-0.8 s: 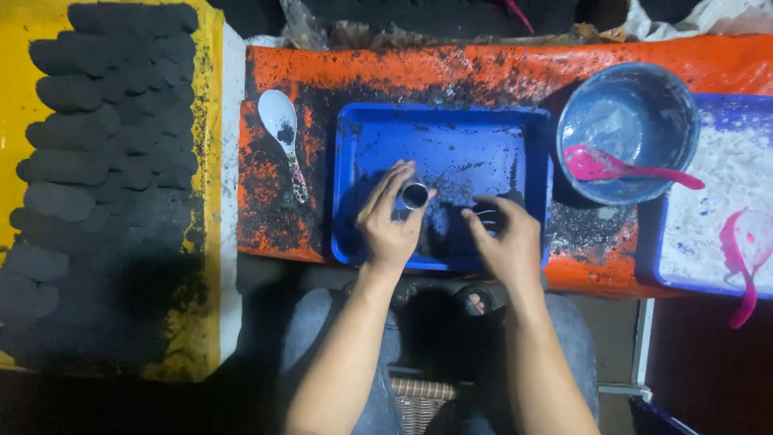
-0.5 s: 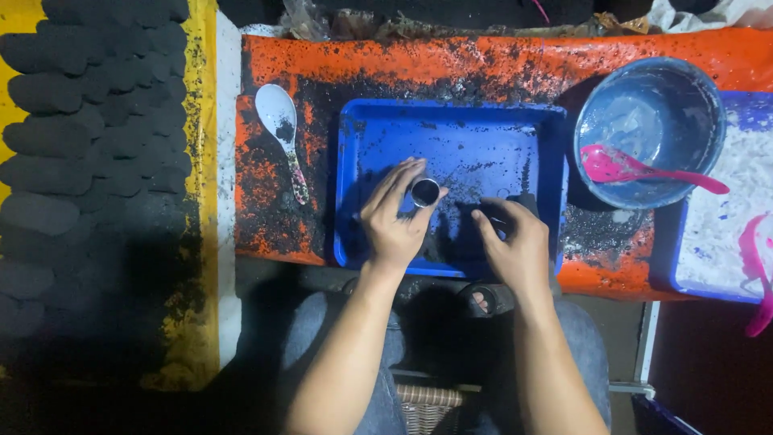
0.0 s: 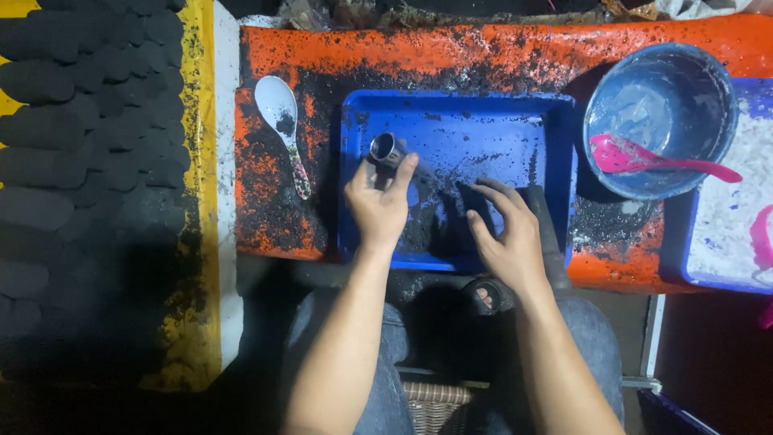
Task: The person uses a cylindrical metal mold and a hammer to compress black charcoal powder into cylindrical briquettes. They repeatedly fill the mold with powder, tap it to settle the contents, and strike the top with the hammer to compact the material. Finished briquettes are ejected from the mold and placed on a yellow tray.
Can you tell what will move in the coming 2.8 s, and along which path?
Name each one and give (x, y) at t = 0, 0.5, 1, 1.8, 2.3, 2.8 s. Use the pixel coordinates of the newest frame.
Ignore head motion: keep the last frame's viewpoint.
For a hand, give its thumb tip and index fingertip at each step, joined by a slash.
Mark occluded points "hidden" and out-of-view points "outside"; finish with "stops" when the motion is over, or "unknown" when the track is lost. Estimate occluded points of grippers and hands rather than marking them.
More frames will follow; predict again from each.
cylindrical metal mold: (386, 155) (420, 170) (421, 169) (382, 149) (410, 162) (366, 147)
left hand: (423, 154)/(407, 155) (423, 150)/(413, 153) (434, 154)/(421, 159) (412, 157)/(396, 144) (433, 169)/(418, 144) (390, 152)/(374, 129)
right hand: (468, 205)/(470, 179) (462, 219)/(459, 190) (467, 216)/(460, 193) (449, 218)/(434, 190) (472, 194)/(457, 162) (432, 228)/(403, 211)

